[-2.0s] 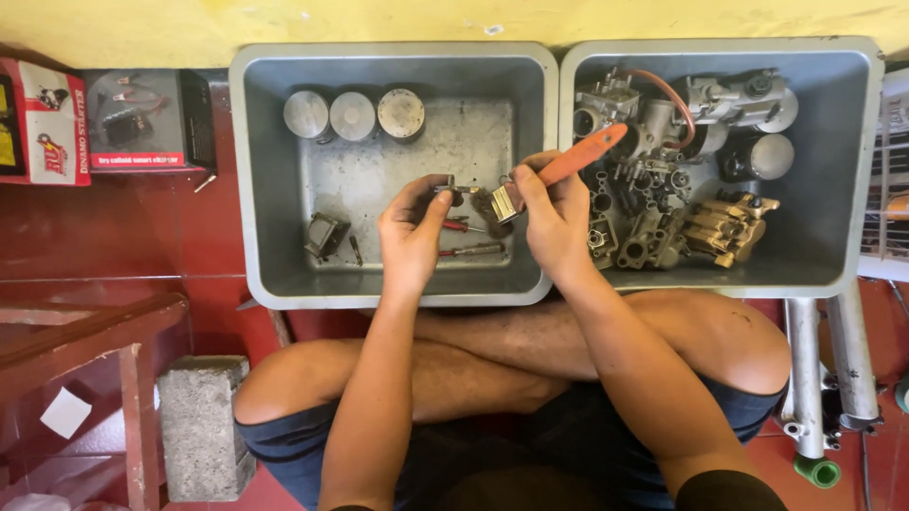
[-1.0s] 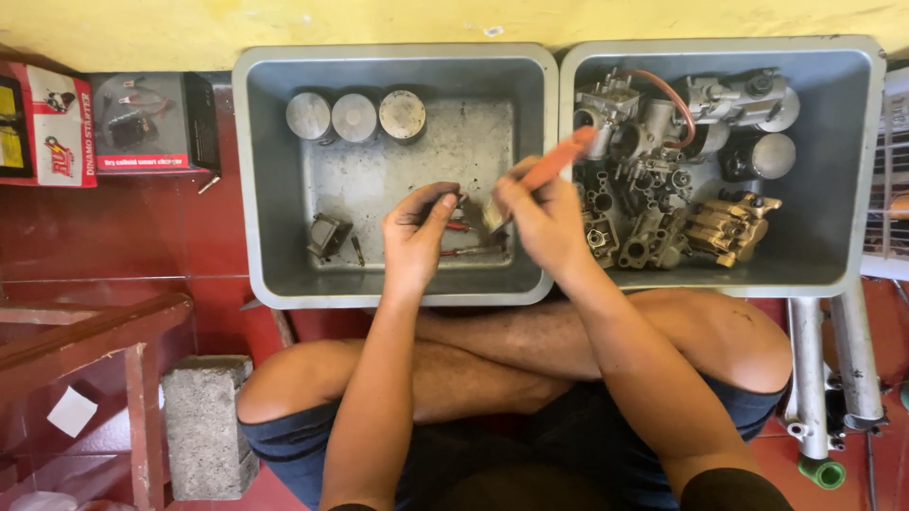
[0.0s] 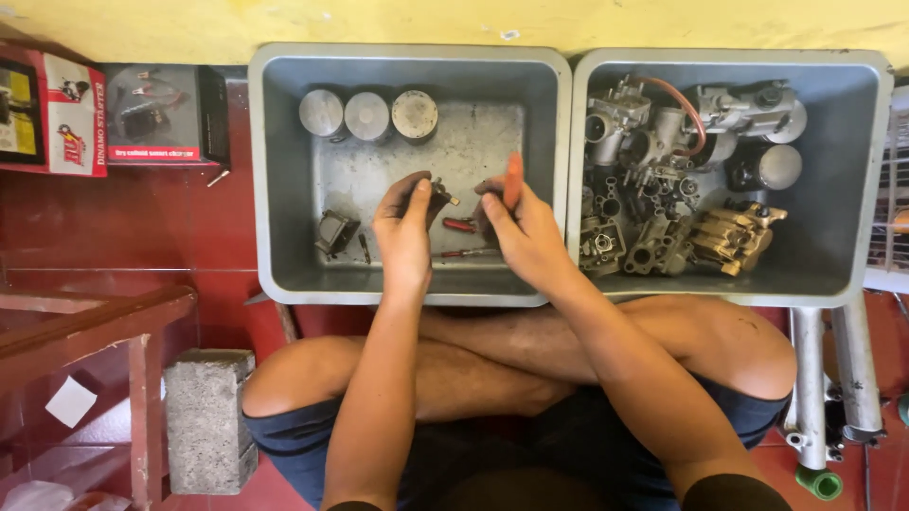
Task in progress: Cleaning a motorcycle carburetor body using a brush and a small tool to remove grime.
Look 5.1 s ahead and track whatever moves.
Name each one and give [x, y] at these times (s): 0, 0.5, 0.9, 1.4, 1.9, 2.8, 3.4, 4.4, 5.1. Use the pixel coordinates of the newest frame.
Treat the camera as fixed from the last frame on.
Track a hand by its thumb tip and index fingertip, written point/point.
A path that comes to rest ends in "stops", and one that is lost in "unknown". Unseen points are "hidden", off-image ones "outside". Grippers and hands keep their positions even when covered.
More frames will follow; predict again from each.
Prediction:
orange-handled paintbrush: [510, 196] [478, 197] [387, 176] [359, 174] [379, 201] [408, 260] [587, 299] stops
small metal carburetor fitting: [442, 193] [390, 212] [291, 206] [285, 190] [478, 277] stops
dark square float bowl: [335, 234] [335, 234] [312, 227] [320, 187] [296, 182] [454, 290] stops
grey metal carburetor body: [601, 246] [601, 246] [601, 246] [601, 246] [601, 246] [601, 246] [537, 280] [549, 377] [557, 392]
left hand: [423, 181]/[425, 176] [414, 195]/[413, 187] [348, 223]/[332, 206] [349, 206]/[317, 189] [334, 196]/[301, 177] [390, 245]/[392, 234] [413, 281]/[406, 267] [501, 365]/[514, 327] [521, 369]/[539, 344]
right hand: [486, 202]/[476, 199] [454, 201]/[454, 200] [373, 188]/[383, 191] [356, 178]/[367, 178] [395, 222]/[396, 197] [401, 264]/[405, 251] [547, 268]/[550, 241] [553, 416]/[553, 348] [581, 430]/[586, 386]

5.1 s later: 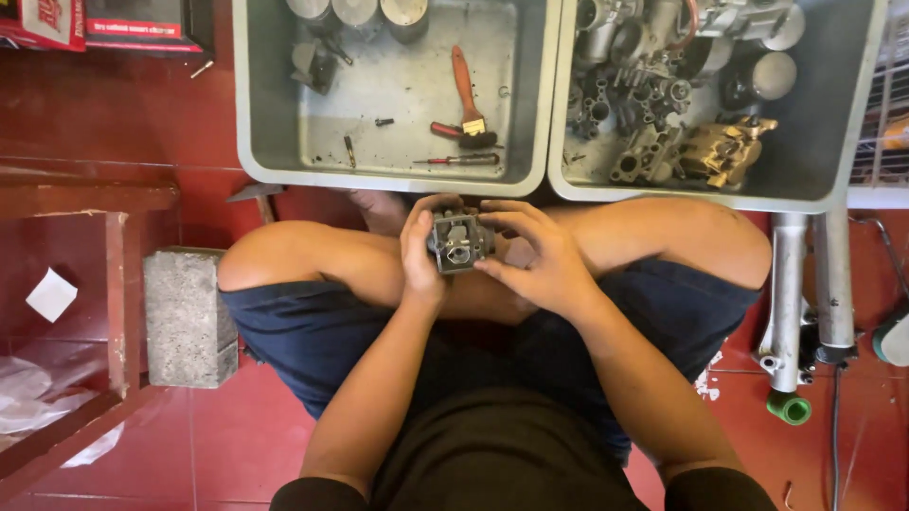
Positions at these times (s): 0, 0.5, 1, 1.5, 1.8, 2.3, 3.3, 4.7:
grey metal carburetor body: [460, 241] [457, 239] [498, 230] [507, 242] [492, 226] [467, 242] [473, 240] [432, 33]
left hand: [422, 214]/[449, 197] [423, 214]/[451, 196] [485, 256]/[468, 218] [481, 259]/[485, 240] [467, 246]/[467, 188] [434, 215]/[452, 184] [442, 208]/[464, 190] [400, 37]/[421, 53]
right hand: [476, 268]/[481, 219] [477, 261]/[478, 216] [525, 226]/[504, 193] [516, 229]/[490, 192] [510, 218]/[509, 193] [471, 257]/[471, 227] [476, 253]/[476, 218] [453, 87]/[451, 46]

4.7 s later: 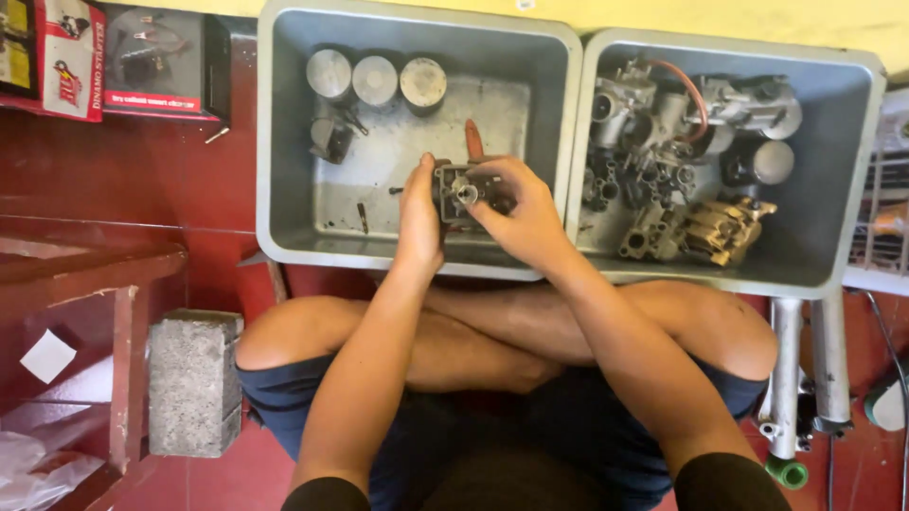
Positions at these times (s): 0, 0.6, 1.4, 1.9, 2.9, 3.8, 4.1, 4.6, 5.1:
grey metal carburetor body: [466, 193] [458, 195] [492, 375] [493, 397] [490, 409] [509, 407] [516, 405] [519, 401] [407, 275]
left hand: [423, 155]/[439, 163] [425, 157]/[439, 154] [464, 335]/[475, 336] [470, 364]/[475, 343] [471, 378]/[487, 361] [469, 401]/[485, 369] [467, 407]/[488, 370] [477, 393]/[477, 345] [373, 251]/[406, 236]
right hand: [473, 207]/[472, 174] [476, 213]/[478, 170] [510, 401]/[512, 358] [512, 423]/[516, 379] [510, 429]/[514, 393] [534, 409]/[528, 377] [551, 402]/[539, 385] [569, 391]/[544, 359] [504, 281]/[500, 257]

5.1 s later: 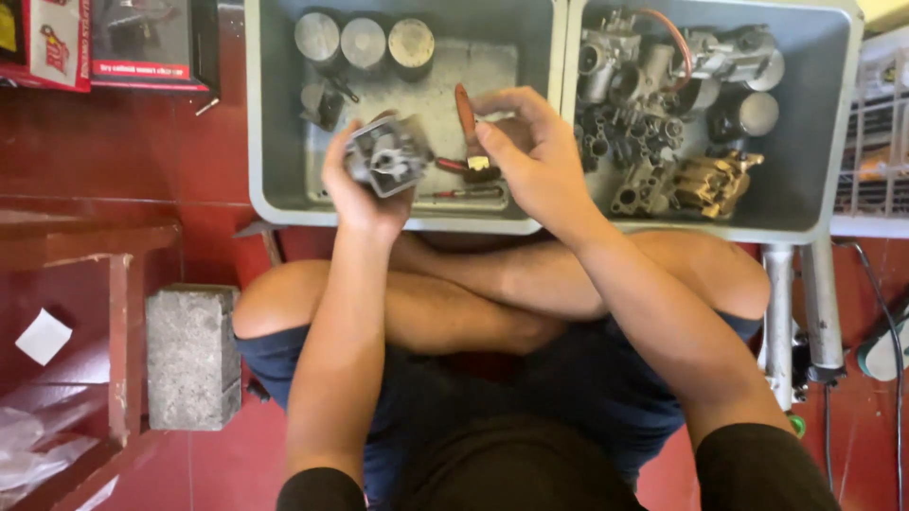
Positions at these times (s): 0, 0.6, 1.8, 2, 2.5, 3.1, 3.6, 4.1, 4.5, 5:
grey metal carburetor body: [386, 156] [349, 157] [431, 199] [433, 203] [437, 200] [435, 194] stops
screwdriver with red shaft and dark handle: [463, 193] [463, 193] [499, 261] [503, 261] [494, 237] [494, 239] [490, 244] stops
left hand: [350, 127]/[383, 114] [277, 141]/[317, 120] [395, 188]/[403, 149] [403, 193]/[396, 155] [407, 178]/[408, 156] [406, 171]/[412, 148] [391, 173]/[405, 146] [385, 157]/[413, 139] [371, 165]/[414, 142] [389, 165]/[420, 144]
right hand: [483, 137]/[479, 111] [483, 212]/[476, 205] [502, 281]/[504, 255] [510, 275]/[507, 258] [498, 251]/[498, 228] [497, 248]/[486, 227] [478, 257]/[473, 232] [478, 259]/[471, 235] [492, 242]/[475, 234] [476, 259]/[472, 235]

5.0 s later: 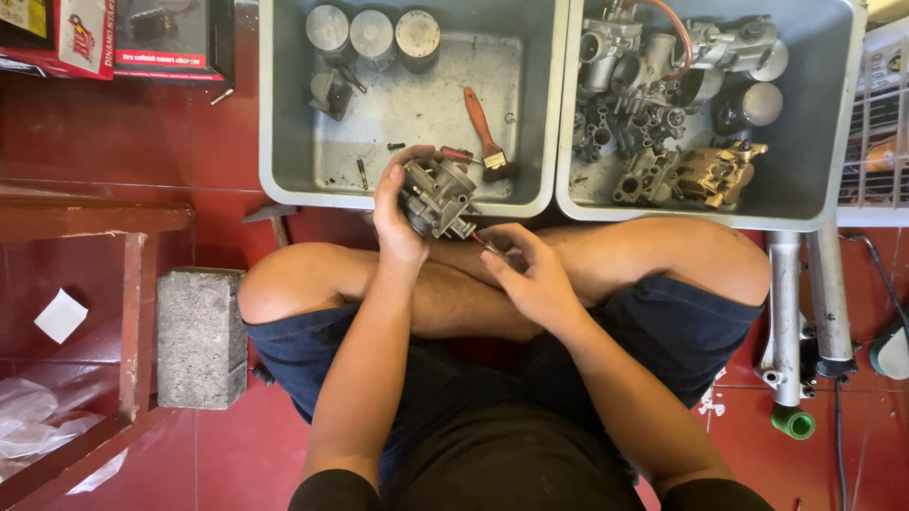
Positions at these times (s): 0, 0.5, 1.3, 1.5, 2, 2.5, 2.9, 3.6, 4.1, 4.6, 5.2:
right hand: [481, 262]/[478, 237] [477, 267]/[477, 241] [497, 249]/[484, 239] [491, 246]/[482, 240] [501, 238]/[483, 227] [481, 262]/[477, 239] [487, 249]/[482, 245] [489, 244]/[485, 248] [495, 240]/[493, 247] [482, 258]/[481, 248] [489, 258]/[483, 240]

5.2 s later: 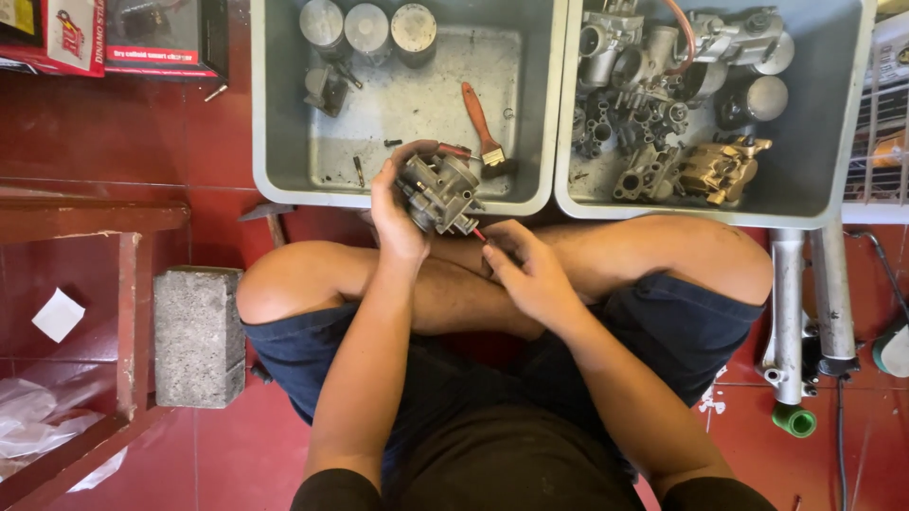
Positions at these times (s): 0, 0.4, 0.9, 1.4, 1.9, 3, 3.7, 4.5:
right hand: [487, 254]/[480, 236] [498, 240]/[485, 236] [496, 241]/[480, 233] [472, 259]/[475, 232] [480, 255]/[481, 230] [478, 261]/[485, 227] [508, 224]/[488, 222] [484, 255]/[492, 226]

